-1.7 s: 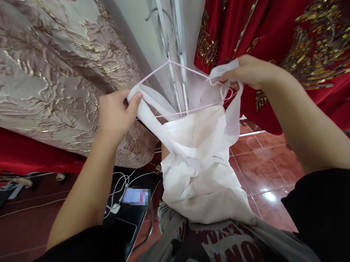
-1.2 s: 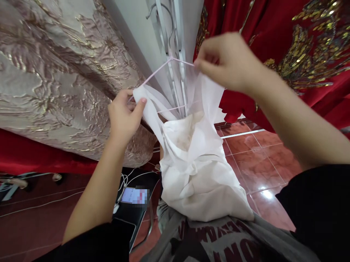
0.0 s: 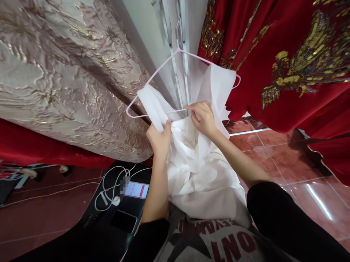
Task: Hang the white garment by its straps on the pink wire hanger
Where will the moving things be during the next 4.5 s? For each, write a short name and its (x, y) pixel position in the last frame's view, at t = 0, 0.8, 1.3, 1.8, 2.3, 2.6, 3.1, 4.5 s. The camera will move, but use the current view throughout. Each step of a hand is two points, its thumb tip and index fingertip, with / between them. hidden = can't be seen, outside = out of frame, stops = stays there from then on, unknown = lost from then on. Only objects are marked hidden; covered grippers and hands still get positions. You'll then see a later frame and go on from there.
pink wire hanger: (182, 84) (179, 85) (181, 85) (181, 84) (177, 84) (176, 85) (176, 85) (189, 83)
left hand: (169, 121)/(165, 121) (166, 125)/(161, 121) (172, 121)/(170, 119) (96, 99)/(102, 111) (137, 110)/(144, 115) (138, 108)/(147, 121) (138, 106)/(147, 119) (150, 131)/(146, 129)
right hand: (194, 112)/(184, 110) (192, 117)/(181, 112) (194, 115)/(182, 111) (196, 115)/(184, 111) (195, 117)/(189, 103) (209, 102)/(229, 79) (241, 70)/(251, 57) (202, 103)/(205, 96)

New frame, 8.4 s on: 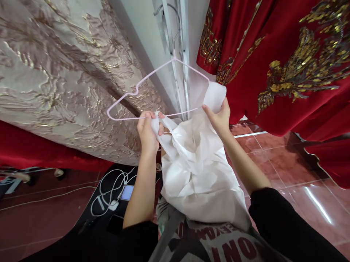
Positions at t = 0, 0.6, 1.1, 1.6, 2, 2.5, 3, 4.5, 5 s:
pink wire hanger: (174, 90) (177, 90) (177, 90) (183, 88) (189, 89) (185, 88) (182, 87) (182, 85) (183, 89)
left hand: (151, 108)/(153, 121) (150, 108)/(152, 119) (155, 108)/(156, 119) (165, 112)/(163, 118) (136, 119)/(122, 111) (160, 97)/(153, 79) (155, 96)/(147, 93) (158, 121)/(142, 112) (169, 123)/(167, 128)
right hand: (204, 106)/(213, 100) (244, 78)/(240, 88) (245, 86)/(234, 86) (191, 109)/(187, 109) (193, 108)/(198, 115) (188, 113)/(187, 116) (227, 104)/(233, 105) (188, 112)/(180, 105) (194, 118)/(185, 114)

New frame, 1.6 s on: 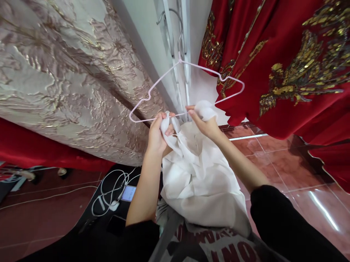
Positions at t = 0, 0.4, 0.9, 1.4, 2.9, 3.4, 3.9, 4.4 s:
white garment with straps: (199, 169) (199, 163) stops
left hand: (166, 113)/(164, 120) (137, 120)/(124, 111) (162, 99)/(154, 80) (156, 97)/(149, 94) (159, 122)/(143, 113) (169, 124)/(167, 129) (157, 125)/(156, 132) (163, 122)/(163, 123)
right hand: (192, 111)/(188, 110) (194, 110)/(199, 117) (189, 114)/(188, 117) (228, 106)/(234, 106) (189, 114)/(181, 106) (195, 119)/(186, 115) stops

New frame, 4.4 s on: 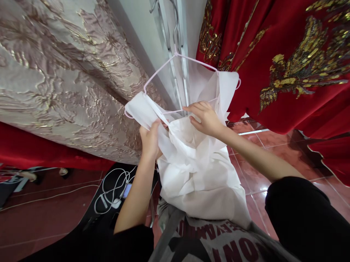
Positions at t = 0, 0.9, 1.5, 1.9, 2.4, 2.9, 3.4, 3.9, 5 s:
pink wire hanger: (180, 85) (180, 85) (172, 86) (171, 87) (172, 88) (171, 88) (173, 88) (183, 85) (183, 86)
left hand: (161, 120)/(161, 121) (131, 100)/(129, 97) (132, 114)/(154, 115) (136, 113)/(154, 121) (138, 116)/(155, 122) (138, 115)/(154, 121) (139, 111)/(156, 119) (162, 124)/(156, 119) (125, 116)/(119, 104)
right hand: (192, 117)/(182, 110) (195, 115)/(184, 112) (185, 124)/(174, 113) (214, 105)/(230, 85) (221, 90)/(225, 79) (224, 79)/(220, 90) (259, 92)/(250, 90) (196, 103)/(198, 88) (196, 108)/(197, 95)

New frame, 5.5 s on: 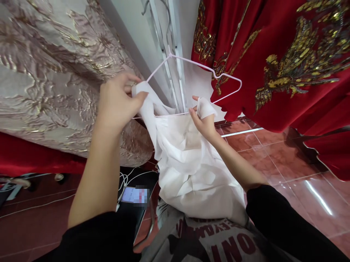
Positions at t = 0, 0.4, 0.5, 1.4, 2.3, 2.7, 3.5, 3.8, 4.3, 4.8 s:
left hand: (144, 95)/(139, 84) (148, 95)/(145, 96) (146, 94)/(144, 97) (132, 94)/(122, 105) (152, 118)/(136, 112) (161, 127)/(158, 133) (156, 128)/(149, 123) (157, 126)/(156, 124) (165, 121)/(163, 117) (111, 103)/(112, 99)
right hand: (190, 109)/(190, 99) (190, 109)/(189, 106) (191, 110)/(191, 108) (225, 70)/(227, 83) (184, 108)/(178, 102) (184, 115)/(181, 117) (183, 118)/(180, 120) (183, 118)/(180, 120) (182, 118)/(179, 120) (184, 116)/(180, 118)

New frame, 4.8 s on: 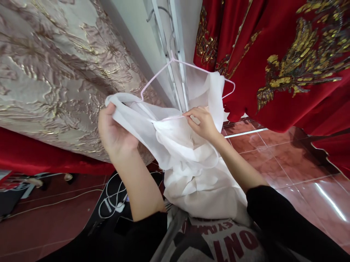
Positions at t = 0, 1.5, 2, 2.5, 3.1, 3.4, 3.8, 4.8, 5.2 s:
pink wire hanger: (176, 90) (173, 90) (176, 89) (176, 88) (176, 89) (176, 89) (178, 82) (179, 86) (180, 88)
left hand: (119, 105)/(120, 102) (136, 126)/(139, 124) (115, 124)/(128, 118) (148, 119)/(144, 119) (146, 121)/(143, 119) (146, 120)/(142, 117) (155, 138)/(149, 138) (130, 112)/(137, 101) (147, 94)/(142, 100)
right hand: (188, 117)/(184, 119) (186, 119)/(178, 116) (191, 119)/(182, 116) (212, 94)/(222, 90) (239, 75)/(241, 81) (238, 93)/(240, 103) (207, 99)/(203, 94) unknown

